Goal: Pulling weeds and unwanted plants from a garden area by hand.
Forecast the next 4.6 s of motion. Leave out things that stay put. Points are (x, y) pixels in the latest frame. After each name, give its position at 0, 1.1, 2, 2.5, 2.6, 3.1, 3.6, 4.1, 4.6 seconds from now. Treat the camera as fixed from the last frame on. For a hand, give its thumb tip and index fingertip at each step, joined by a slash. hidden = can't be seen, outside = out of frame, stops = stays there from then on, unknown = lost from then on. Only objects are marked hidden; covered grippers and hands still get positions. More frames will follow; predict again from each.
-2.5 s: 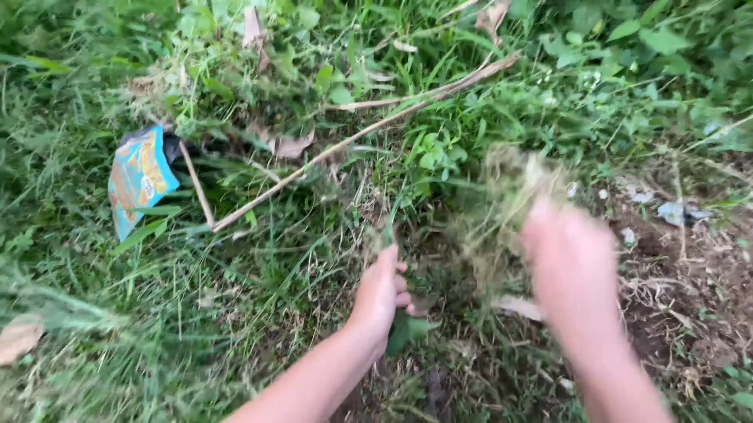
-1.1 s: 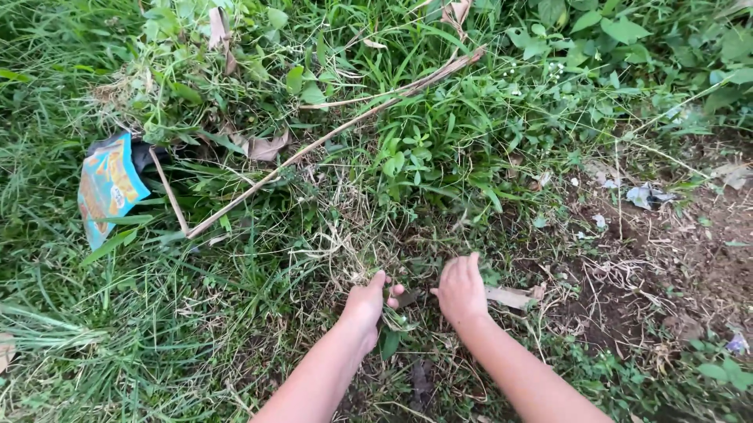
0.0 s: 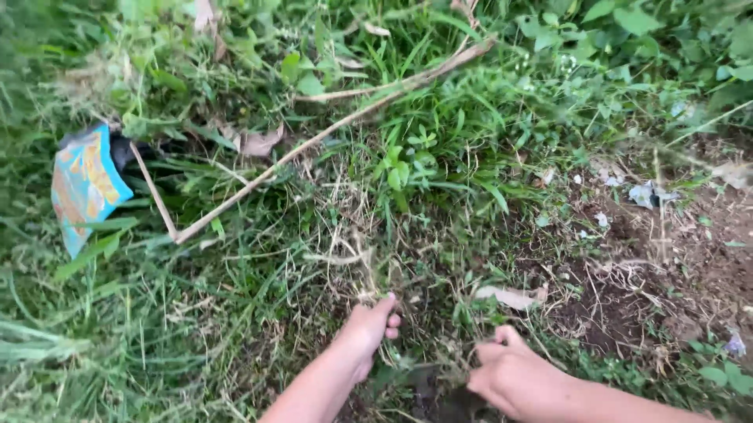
clump of dry grass and weeds: (367, 280) outside (235, 14) stops
broad-leaved green seedling: (408, 165) (408, 165) (408, 165) (408, 165) (408, 165) (408, 165) (408, 165) (408, 165) (411, 147)
left hand: (391, 293)/(396, 311) outside outside (518, 188)/(533, 143) (509, 209)/(529, 169) (468, 202)/(477, 172) (380, 203)/(391, 161) (358, 216)/(380, 170) (336, 213)/(365, 166)

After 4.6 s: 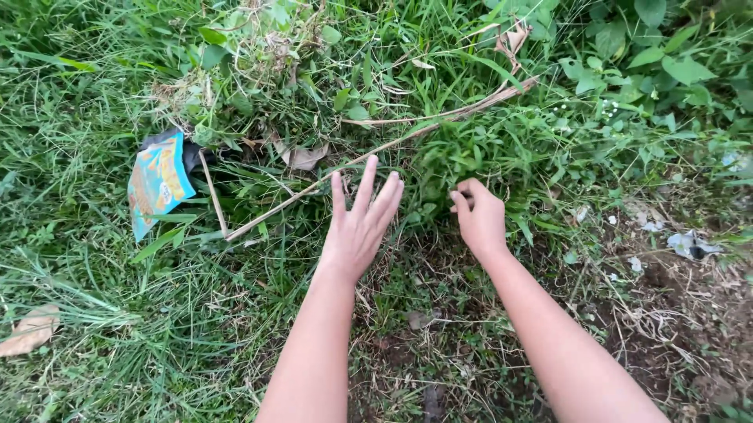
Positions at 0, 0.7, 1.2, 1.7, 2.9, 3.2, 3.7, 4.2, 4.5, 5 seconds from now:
broad-leaved green seedling: (447, 167) (481, 148) (454, 62) (318, 111) hidden hidden hidden hidden hidden hidden
left hand: (370, 225)/(402, 182) (404, 186)/(412, 135) (422, 166)/(409, 129) (282, 159)/(260, 108) (470, 162)/(456, 151) (474, 184)/(473, 181) (528, 237)/(524, 232) (545, 271)/(545, 269) (490, 259)/(494, 258) (473, 256)/(477, 248)
right hand: (455, 196)/(457, 194) (497, 179)/(494, 183) (475, 135)/(469, 133) (343, 155)/(340, 148) (483, 209)/(486, 197) (525, 288)/(522, 276) (595, 287)/(589, 273) (636, 279)/(618, 274) (636, 276)/(631, 281) (606, 268)/(606, 259)

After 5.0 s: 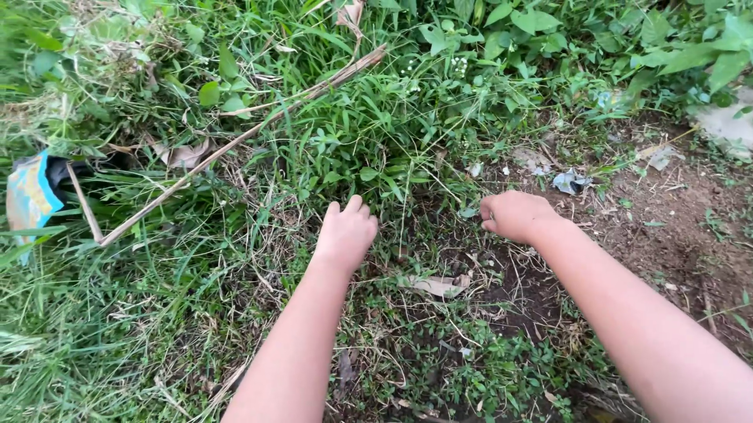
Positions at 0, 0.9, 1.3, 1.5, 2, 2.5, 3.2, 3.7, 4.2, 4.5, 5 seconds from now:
small bunch of thin green weeds: hidden hidden hidden hidden (370, 239) (385, 199) (311, 277) (320, 213) (320, 228) (306, 222) (315, 242)
left hand: (358, 236)/(362, 228) (329, 225)/(337, 210) (330, 232)/(344, 212) (317, 235)/(336, 203) (325, 252)/(338, 233) (339, 235)/(353, 217) (293, 228)/(305, 203) (312, 212)/(328, 224) (311, 233)/(316, 241) (302, 231)/(309, 230) (316, 244)/(317, 240)
right hand: (486, 228)/(489, 218) (451, 239)/(450, 229) (423, 244)/(408, 210) (397, 244)/(400, 226) (377, 252)/(383, 266) (394, 205)/(415, 224) (308, 301)/(330, 317) (304, 299)/(300, 281) (390, 243)/(384, 236) (366, 280)/(370, 265) (371, 285)/(381, 281)

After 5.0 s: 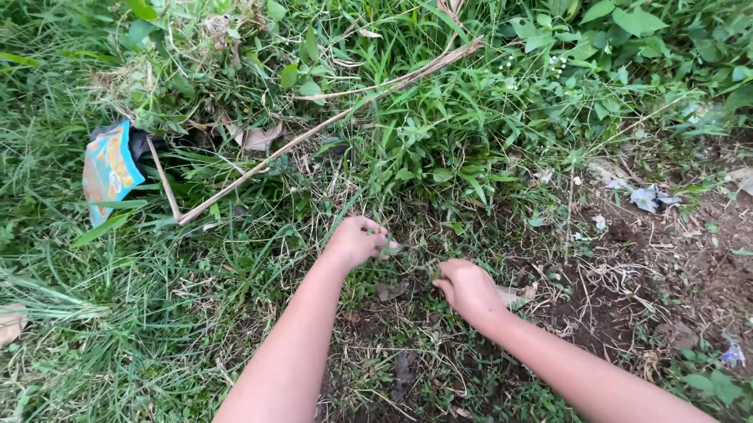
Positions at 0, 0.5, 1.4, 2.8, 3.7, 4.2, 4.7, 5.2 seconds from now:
small bunch of thin green weeds: (381, 235) (408, 219) (395, 222) (347, 218) (325, 228) (317, 230) (330, 239) (324, 211)
left hand: (382, 237)/(383, 234) (409, 235)/(416, 221) (391, 233)/(388, 224) (351, 233)/(338, 224) (333, 245)/(320, 239) (329, 248)/(315, 243) (329, 258)/(316, 250) (327, 235)/(314, 227)
right hand: (437, 281)/(446, 279) (430, 228)/(440, 229) (410, 231)/(398, 226) (417, 289)/(411, 287) (383, 287)/(401, 264) (416, 289)/(421, 293) (441, 301)/(453, 312) (427, 304)/(442, 326)

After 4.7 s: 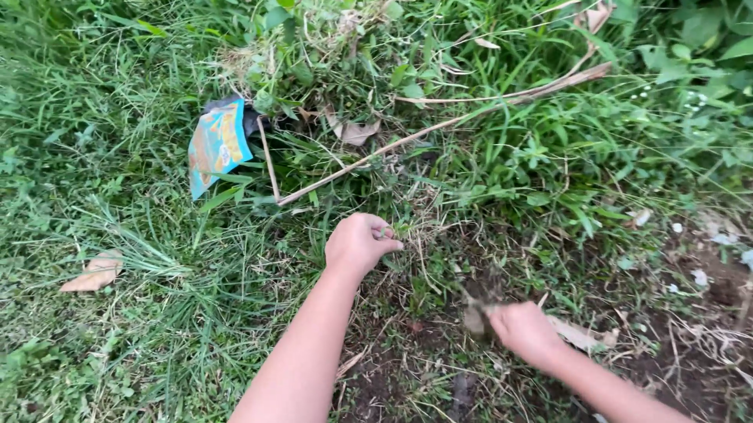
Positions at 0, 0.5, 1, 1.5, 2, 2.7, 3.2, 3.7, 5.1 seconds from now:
small bunch of thin green weeds: (407, 230) (409, 202) (329, 215) (358, 225) (367, 224) (326, 133) (273, 16) (223, 29) hidden
tuft of grass with dry stems: hidden hidden (393, 272) (424, 258) (421, 302) (386, 128) (325, 12) (310, 49) hidden
left hand: (400, 249)/(387, 238) (404, 226)/(391, 216) (330, 230)/(319, 222) (356, 240)/(346, 232) (363, 240)/(350, 234) (344, 156)/(332, 152) (294, 16)/outside (209, 75)/(153, 49) (492, 237)/(491, 226)
right hand: (494, 314)/(503, 328) (493, 313)/(503, 338) (401, 295)/(392, 281) (424, 284)/(429, 283) (428, 316)/(443, 338) (376, 154)/(365, 170) (320, 22)/(313, 29) (309, 5)/(321, 4) (538, 221)/(528, 211)

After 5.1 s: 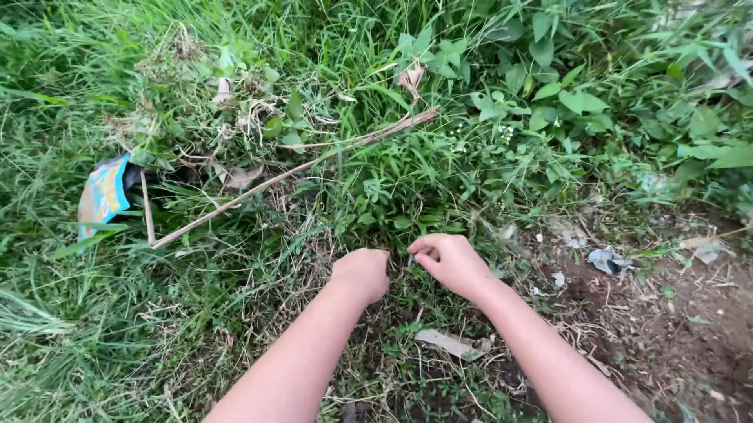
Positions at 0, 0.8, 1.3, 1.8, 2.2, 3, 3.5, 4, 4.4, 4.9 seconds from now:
thin green weed sprig: hidden hidden hidden hidden hidden (387, 192) (401, 210) (412, 238) (416, 288) (313, 186)
left hand: (384, 277)/(385, 266) (336, 247)/(343, 227) (331, 242)/(336, 225) (334, 238)/(337, 227) (352, 241)/(339, 215) (356, 244)/(350, 219) (364, 243)/(355, 219) (355, 241)/(350, 225) (402, 329)/(411, 311) (296, 213)/(301, 206)
right hand: (419, 258)/(412, 249) (389, 216)/(393, 205) (388, 226)/(389, 228) (351, 289)/(343, 273) (358, 256)/(348, 235) (402, 213)/(402, 213) (408, 235)/(409, 236) (430, 278)/(430, 276) (425, 310)/(428, 305) (360, 259)/(360, 248)

